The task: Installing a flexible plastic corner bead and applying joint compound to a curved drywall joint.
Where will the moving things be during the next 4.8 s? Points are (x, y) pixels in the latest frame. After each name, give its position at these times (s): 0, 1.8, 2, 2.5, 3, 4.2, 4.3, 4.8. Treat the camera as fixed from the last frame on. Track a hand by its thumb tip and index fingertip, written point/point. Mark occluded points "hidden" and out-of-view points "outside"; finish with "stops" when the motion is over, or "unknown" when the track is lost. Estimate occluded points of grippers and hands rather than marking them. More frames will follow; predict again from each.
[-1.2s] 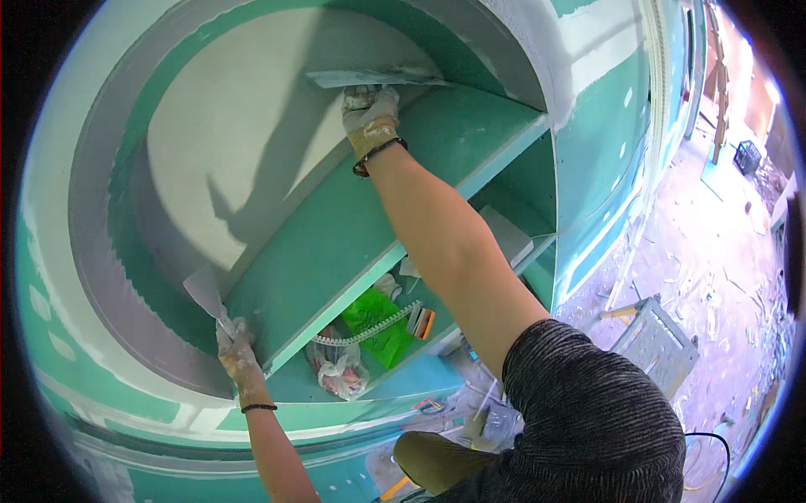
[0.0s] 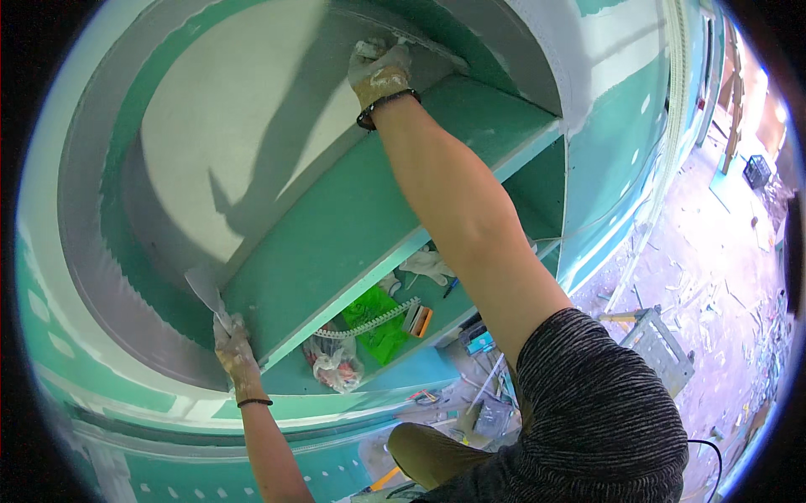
rectangular steel plastering trowel: (401, 38) (254, 183) (209, 232) (196, 270) (243, 177) (206, 291) (208, 284) (285, 151)
left hand: (236, 320)/(223, 305) (220, 316)/(226, 303) (219, 325)/(236, 314) (221, 323)/(243, 319) (225, 319)/(246, 314) (236, 326)/(226, 306) (239, 327)/(228, 305) (227, 326)/(228, 316)
right hand: (401, 42)/(391, 39) (259, 187)/(247, 187) (221, 218)/(218, 212) (194, 269)/(175, 234) (242, 167)/(226, 143) (233, 327)/(252, 312) (237, 324)/(252, 306) (292, 206)/(289, 181)

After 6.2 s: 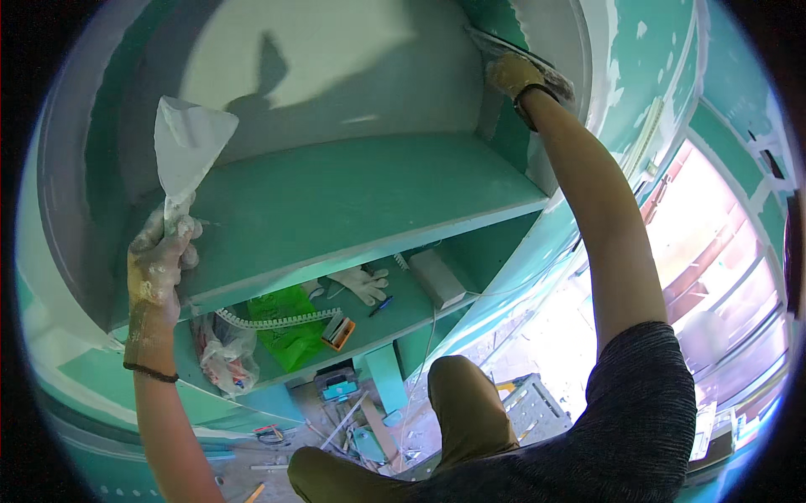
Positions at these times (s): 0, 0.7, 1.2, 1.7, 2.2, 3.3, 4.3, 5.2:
rectangular steel plastering trowel: (523, 57) outside outside (445, 67) (317, 143) (473, 30) outside outside
putty knife: (186, 153) (202, 149) (214, 137) (193, 148) (205, 154) (187, 147) (201, 143) (204, 140)
left hand: (183, 221)/(186, 200) (191, 219)/(195, 195) (204, 209)/(209, 197) (193, 221)/(193, 200) (199, 226)/(192, 198) (189, 214)/(185, 188) (194, 218)/(192, 191) (195, 213)/(194, 187)
right hand: (490, 66)/(501, 71) (477, 27)/(458, 3) outside (431, 110)/(428, 84) (323, 200)/(299, 171) (451, 79)/(452, 52) outside outside

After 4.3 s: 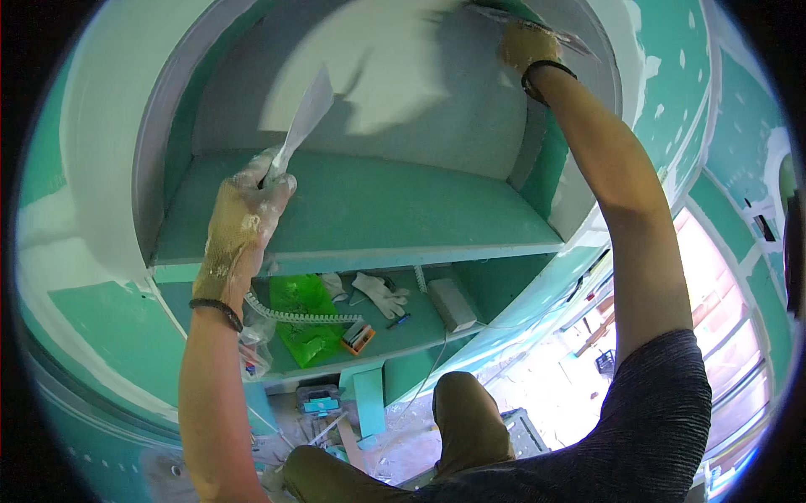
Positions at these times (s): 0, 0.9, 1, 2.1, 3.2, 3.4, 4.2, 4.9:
rectangular steel plastering trowel: (534, 26) outside outside hidden (460, 184) stops
putty knife: (304, 119) (310, 117) (312, 115) (287, 134) (290, 204) (325, 203) stops
white flexible perforated corner bead: (271, 313) (271, 313) (271, 313) (271, 313) (271, 313) (281, 305) (293, 358) (329, 285)
left hand: (290, 183)/(284, 160) (294, 178)/(289, 157) (293, 178)/(289, 158) (279, 172)/(274, 168) (270, 190)/(283, 166) (251, 190)/(268, 163) (261, 155)/(264, 143) (285, 393)/(242, 389)
right hand: (509, 43)/(516, 40) (475, 5)/(480, 1) (486, 17)/(488, 9) (464, 209)/(457, 194) (393, 243)/(401, 235) (398, 244)/(403, 234) (462, 305)/(461, 292) (510, 271)/(508, 254)

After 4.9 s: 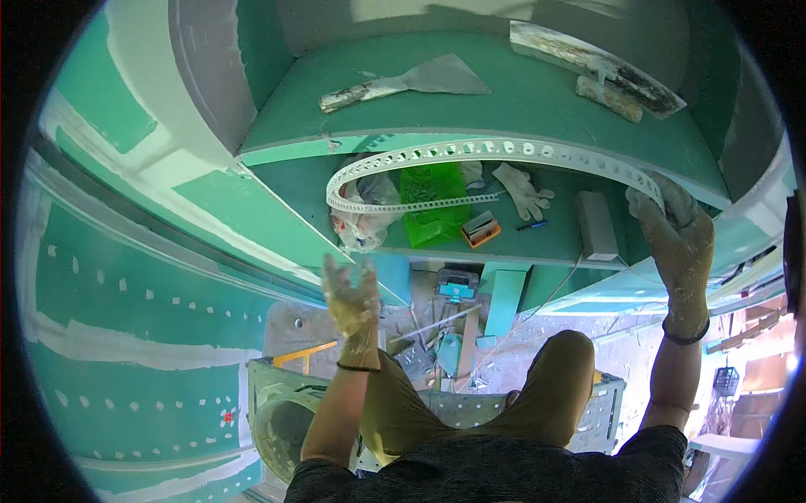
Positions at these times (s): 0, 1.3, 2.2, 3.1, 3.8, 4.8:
white flexible perforated corner bead: (365, 166) outside hidden outside hidden (734, 105)
left hand: (365, 267)/(332, 256) (253, 24)/(272, 26) unknown
right hand: (640, 202)/(647, 179) (714, 217)/(701, 204) (678, 256)/(675, 251) (707, 263)/(702, 258) (709, 252)/(712, 242) (698, 237)/(700, 231)

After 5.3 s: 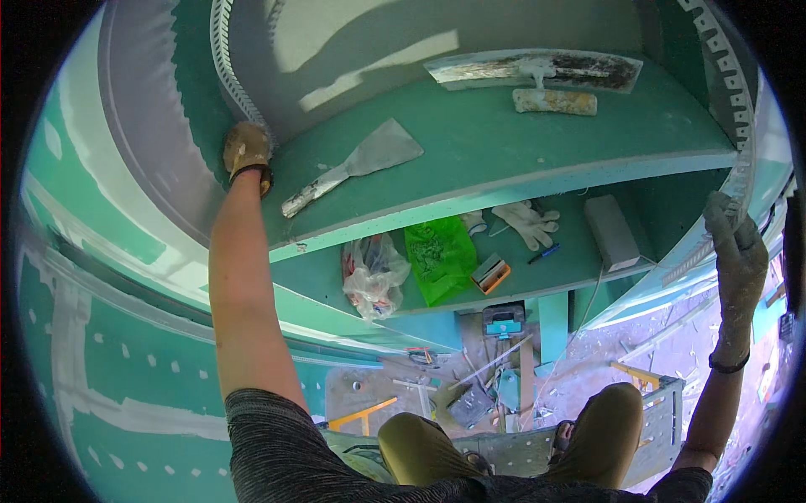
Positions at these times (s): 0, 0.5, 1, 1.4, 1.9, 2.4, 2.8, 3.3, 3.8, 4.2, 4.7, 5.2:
white flexible perforated corner bead: (708, 31) outside outside outside outside (677, 48) (687, 50) (663, 38) outside outside outside outside
left hand: (257, 130)/(250, 132) (259, 130)/(254, 137) (293, 147)/(297, 161) (283, 167)/(284, 161) stops
right hand: (714, 212)/(718, 196) (709, 154)/(707, 154) (659, 64)/(664, 75) (629, 13)/(634, 20) outside outside outside outside (688, 80)/(702, 88) (671, 75)/(676, 67) (635, 33)/(649, 31) (625, 24)/(637, 19)

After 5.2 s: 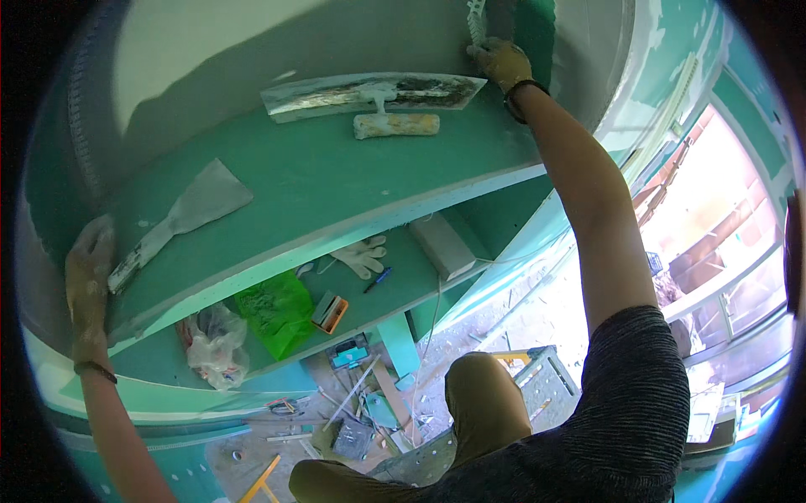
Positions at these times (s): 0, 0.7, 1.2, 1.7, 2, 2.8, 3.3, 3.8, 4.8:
white flexible perforated corner bead: (476, 15) outside outside outside outside outside outside outside outside
right hand: (472, 49)/(485, 44) (476, 49)/(491, 51) (470, 48)/(482, 51) (465, 51)/(484, 50) (469, 50)/(483, 52) (464, 42)/(476, 48) outside/(474, 5) outside/(481, 0) (461, 12)/(475, 0)

